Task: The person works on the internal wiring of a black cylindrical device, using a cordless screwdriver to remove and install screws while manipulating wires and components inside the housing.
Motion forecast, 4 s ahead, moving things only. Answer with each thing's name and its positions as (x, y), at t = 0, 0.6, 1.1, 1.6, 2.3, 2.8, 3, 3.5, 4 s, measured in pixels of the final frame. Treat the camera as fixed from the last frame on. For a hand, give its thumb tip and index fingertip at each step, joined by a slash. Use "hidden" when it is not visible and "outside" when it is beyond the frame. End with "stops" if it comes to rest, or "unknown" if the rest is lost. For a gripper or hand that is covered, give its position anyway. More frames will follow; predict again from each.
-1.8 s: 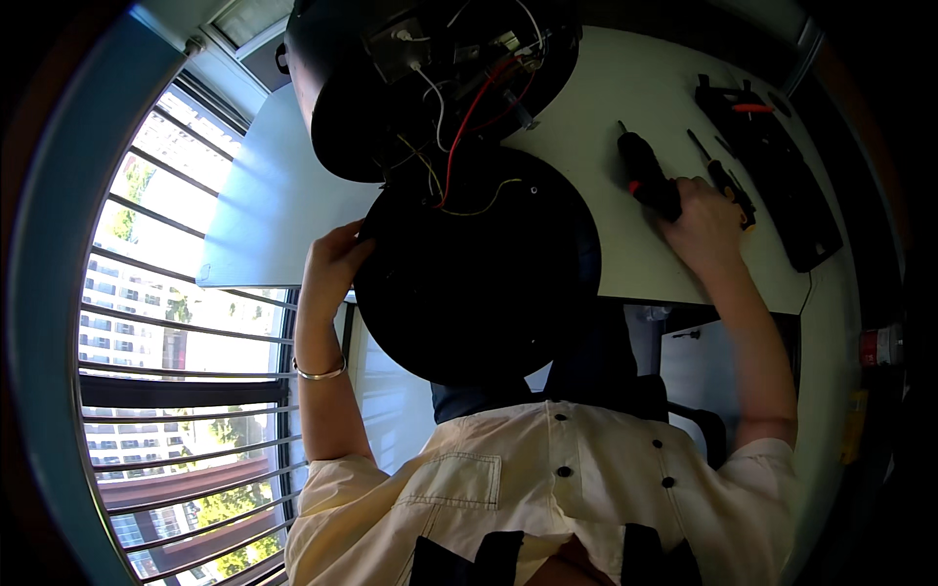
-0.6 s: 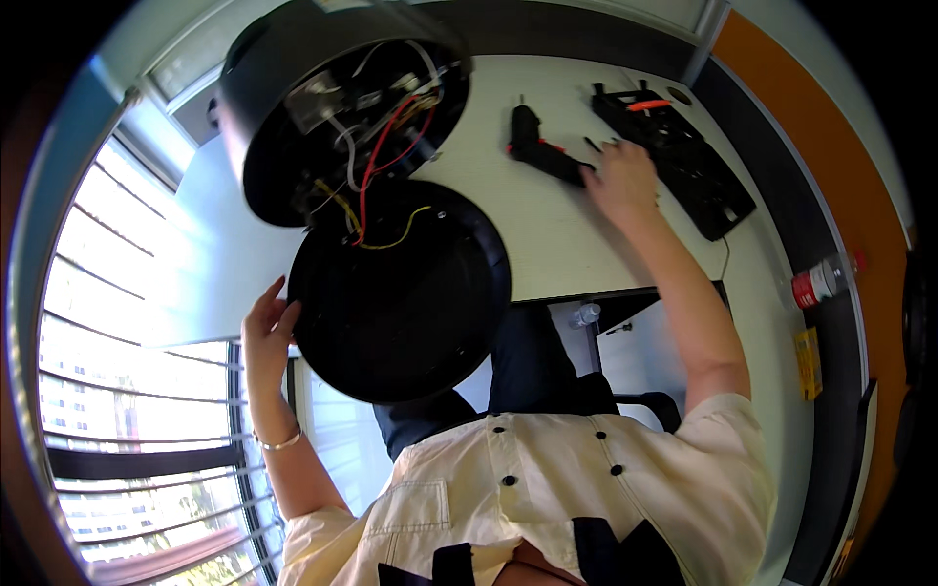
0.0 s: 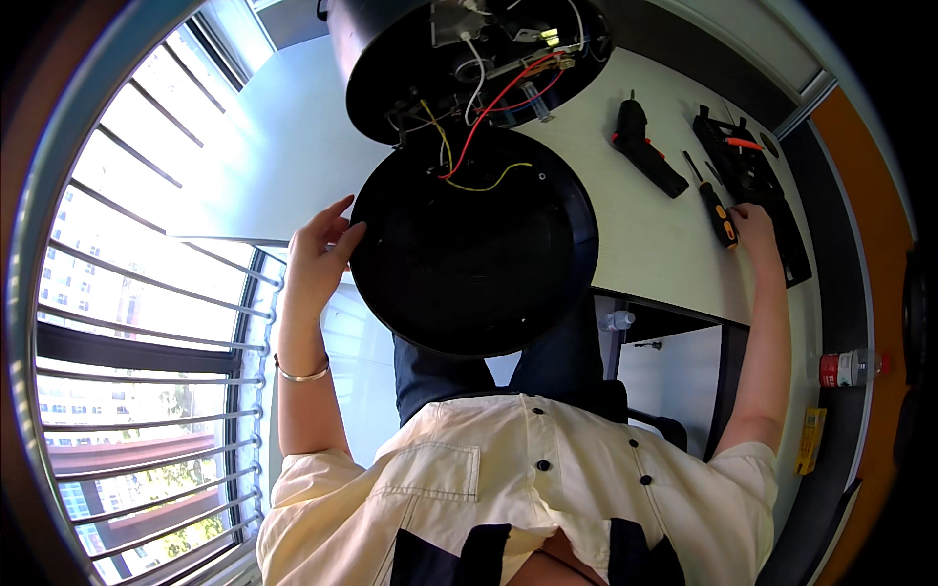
black round base cover: (473, 243) (475, 242) (470, 237) (470, 237) (473, 267) (451, 290) (447, 295) (449, 289) (452, 288)
left hand: (361, 228)/(353, 200) (358, 231)/(352, 206) (451, 270)/(449, 229) (486, 304)/(481, 300) (358, 204)/(365, 181) (344, 203)/(350, 180) (342, 208)/(346, 184) (349, 204)/(351, 180) (346, 206)/(358, 179)
right hand: (731, 210)/(734, 211) (737, 212)/(742, 211) (643, 241)/(629, 233) (517, 327)/(515, 318) (508, 152)/(519, 152) (503, 153)/(508, 165) (503, 157)/(514, 169) (494, 157)/(507, 168) (493, 164)/(507, 171)

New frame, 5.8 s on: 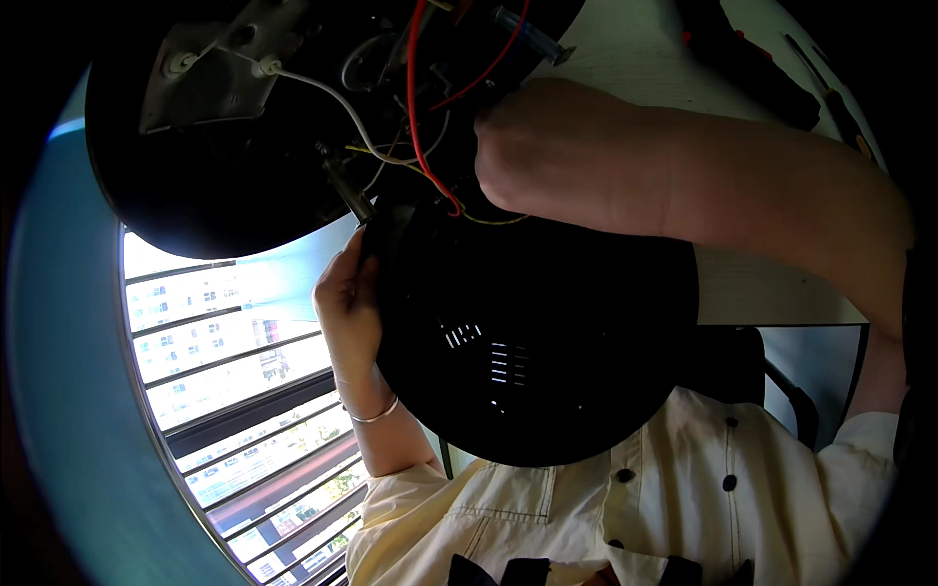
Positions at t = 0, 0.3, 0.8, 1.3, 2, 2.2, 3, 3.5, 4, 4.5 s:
black round base cover: (533, 315) (530, 314) (531, 314) (530, 313) (528, 313) (531, 313) (529, 313) (528, 312) (528, 299) (484, 330)
left hand: (369, 263)/(366, 227) (367, 263)/(363, 228) (369, 261)/(364, 226) (368, 259)/(364, 224) (367, 260)/(363, 225) (369, 257)/(365, 223) (369, 258)/(363, 224) (367, 259)/(364, 225) (375, 252)/(369, 219) (411, 316)/(385, 288)
right hand: (518, 161)/(520, 158) (514, 166)/(515, 163) (509, 159)/(517, 157) (497, 158)/(519, 163) (520, 171)/(533, 184) (518, 170)/(531, 185) (525, 169)/(545, 186) (515, 168)/(523, 170) (528, 151)/(548, 163) (552, 293)/(554, 277)

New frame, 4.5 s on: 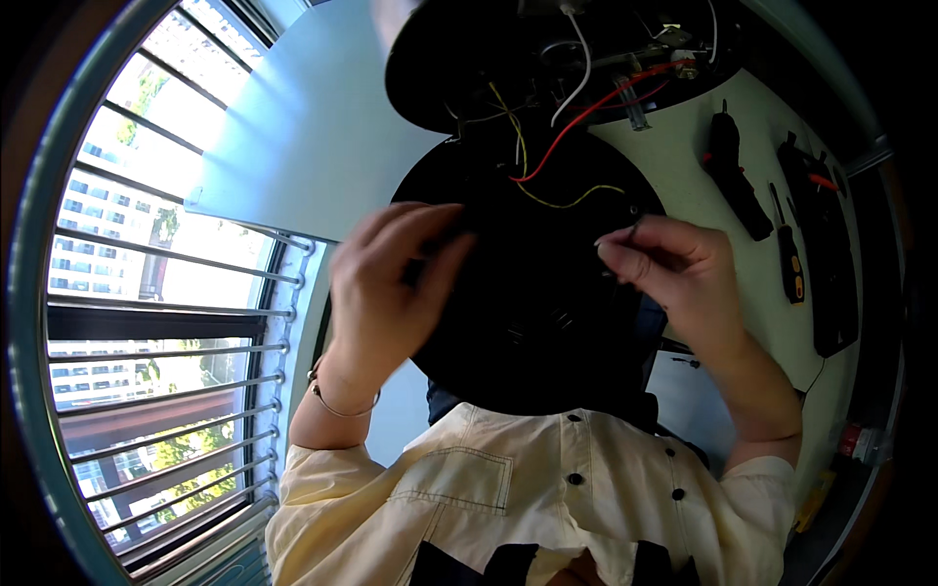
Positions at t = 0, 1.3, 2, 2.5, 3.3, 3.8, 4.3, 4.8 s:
left hand: (455, 239)/(452, 202) (435, 188)/(447, 181) (436, 185)/(452, 176) (445, 185)/(453, 178) (440, 186)/(454, 177) (442, 185)/(449, 180) (447, 185)/(459, 176) (456, 186)/(457, 184)
right hand: (604, 256)/(602, 249) (634, 185)/(638, 191) (634, 184)/(641, 195) (635, 184)/(639, 193) (634, 186)/(636, 188) stops

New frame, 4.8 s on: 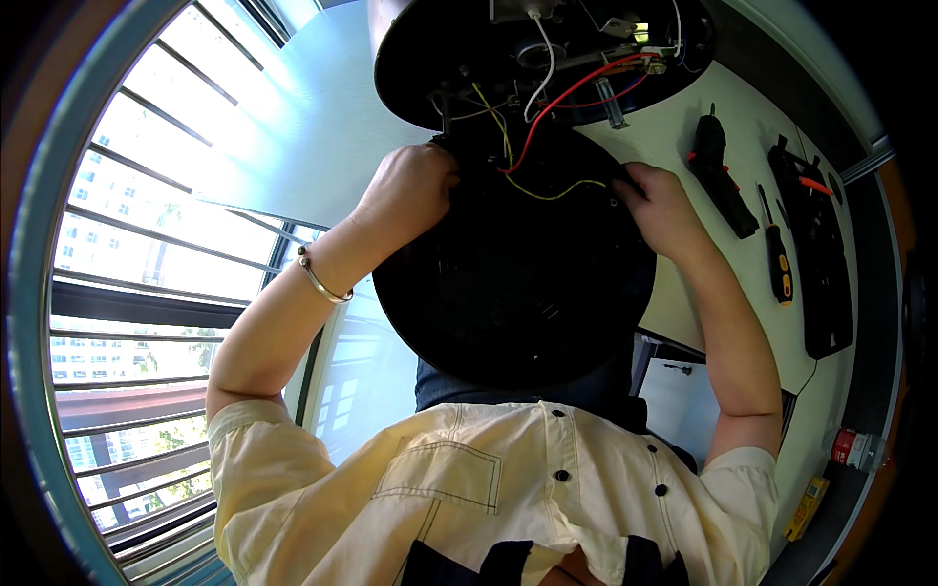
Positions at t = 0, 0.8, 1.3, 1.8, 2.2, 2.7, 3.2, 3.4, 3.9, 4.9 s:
left hand: (446, 181)/(448, 179) (447, 191)/(444, 188) (444, 173)/(447, 173) (444, 169)/(454, 169) (445, 176)/(448, 175) (452, 170)/(461, 162) (447, 172)/(450, 170) (440, 178)/(449, 174) (440, 189)/(444, 189) (437, 192)/(442, 191)
right hand: (615, 185)/(620, 184) (616, 183)/(621, 185) (616, 183)/(620, 184) (613, 183)/(618, 184) (613, 182)/(618, 185) (609, 180)/(614, 182) (607, 169)/(615, 170) stops

